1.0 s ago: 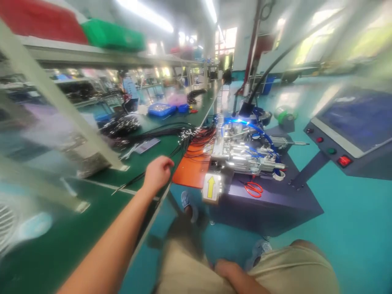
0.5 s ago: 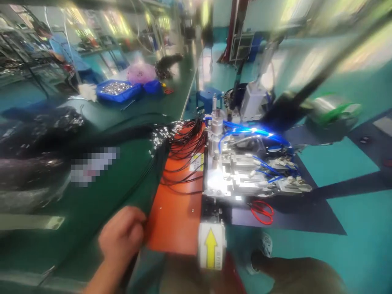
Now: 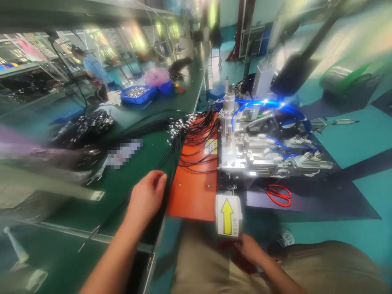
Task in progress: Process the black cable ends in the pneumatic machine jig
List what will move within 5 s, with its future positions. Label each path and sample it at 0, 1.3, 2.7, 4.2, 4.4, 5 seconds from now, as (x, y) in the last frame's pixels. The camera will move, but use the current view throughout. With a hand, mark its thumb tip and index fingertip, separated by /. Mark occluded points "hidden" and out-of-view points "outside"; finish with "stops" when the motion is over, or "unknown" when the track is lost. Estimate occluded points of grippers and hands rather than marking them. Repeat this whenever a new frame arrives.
black cable with stripped end: (165, 173) (232, 201) (230, 196) (227, 194) (226, 193) (226, 191)
left hand: (167, 179)/(166, 178) (227, 202)/(235, 201) (227, 200)/(226, 202) (224, 197)/(224, 202) (222, 197)/(222, 202) (221, 196)/(219, 204)

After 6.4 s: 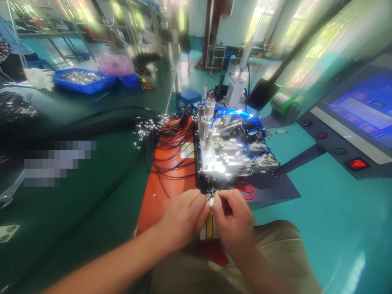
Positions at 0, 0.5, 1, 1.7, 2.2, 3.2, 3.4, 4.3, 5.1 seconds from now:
black cable with stripped end: (208, 198) (208, 197) (209, 198) (210, 190) stops
left hand: (206, 205)/(200, 214) (206, 204)/(205, 209) (206, 203)/(206, 207) (201, 194)/(208, 193) (199, 189)/(207, 189) (198, 189)/(206, 189) (197, 189)/(205, 189) (200, 189)/(208, 190) (201, 192)/(208, 189)
right hand: (219, 198)/(216, 202) (222, 204)/(218, 202) (224, 193)/(222, 202) (220, 185)/(221, 197) (220, 183)/(219, 192) (220, 184)/(218, 192) stops

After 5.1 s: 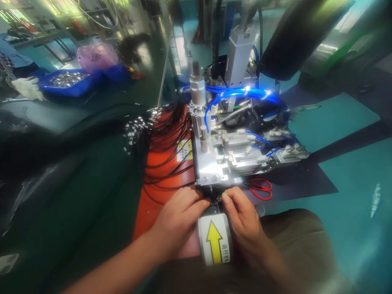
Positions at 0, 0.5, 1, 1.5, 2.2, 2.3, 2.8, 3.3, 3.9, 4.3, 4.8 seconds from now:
right hand: (227, 197)/(223, 205) (226, 198)/(223, 205) (226, 197)/(224, 205) (227, 195)/(225, 205) (228, 196)/(225, 203) (228, 196)/(225, 203) (227, 196)/(224, 201) (229, 197)/(225, 202) (227, 206)/(221, 207) (229, 203)/(224, 206) (229, 201)/(225, 206)

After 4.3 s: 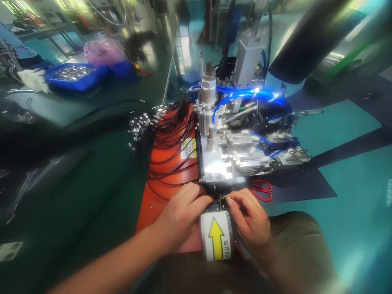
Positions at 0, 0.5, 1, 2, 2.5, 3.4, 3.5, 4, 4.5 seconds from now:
left hand: (199, 204)/(213, 203) (199, 205)/(213, 203) (202, 203)/(214, 202) (207, 207)/(214, 206) (208, 210)/(216, 208) (207, 208)/(216, 203) (206, 206)/(216, 202) (203, 202)/(214, 201) (203, 202)/(214, 201)
right hand: (231, 201)/(226, 203) (231, 199)/(227, 204) (229, 198)/(227, 204) (228, 203)/(225, 210) (230, 198)/(232, 212) (228, 194)/(228, 206) (228, 193)/(227, 205) stops

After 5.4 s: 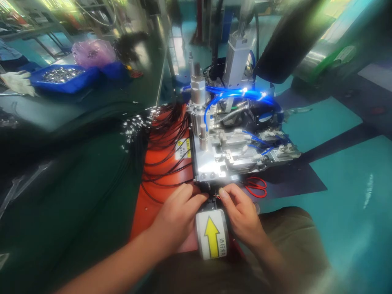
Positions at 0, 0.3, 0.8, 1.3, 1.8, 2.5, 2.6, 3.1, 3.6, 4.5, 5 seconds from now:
left hand: (198, 201)/(208, 200) (197, 201)/(208, 199) (202, 205)/(208, 201) (201, 207)/(214, 197) (201, 208)/(215, 197) (201, 208)/(216, 198) (201, 209)/(215, 198) (201, 207)/(216, 199) (202, 207)/(217, 199) (202, 207)/(215, 199) (200, 207)/(211, 200)
right hand: (222, 190)/(221, 200) (222, 191)/(221, 200) (222, 192)/(221, 200) (221, 191)/(220, 199) (223, 192)/(220, 199) (225, 191)/(223, 198) (228, 193)/(225, 198) (224, 198)/(221, 203) (225, 196)/(220, 196) (224, 195)/(219, 197) (223, 192)/(221, 198)

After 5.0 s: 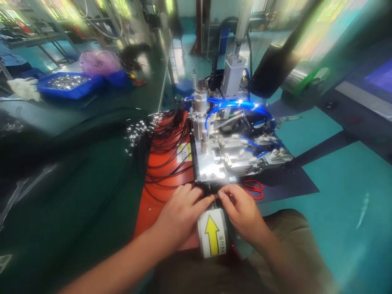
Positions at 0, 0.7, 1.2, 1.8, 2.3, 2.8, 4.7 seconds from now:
black cable with stripped end: (213, 197) (206, 199) (206, 199) (205, 197) (202, 202) (188, 188) (188, 188)
left hand: (201, 206)/(211, 200) (194, 205)/(198, 206) (194, 205)/(197, 207) (192, 206)/(199, 205) (195, 211)/(195, 213) (119, 181)/(119, 179) (134, 170)/(136, 169)
right hand: (222, 192)/(220, 198) (220, 193)/(221, 203) (220, 193)/(220, 201) (232, 202)/(232, 207) (233, 245)/(236, 253) (233, 252)/(235, 262) (158, 290)/(134, 237)

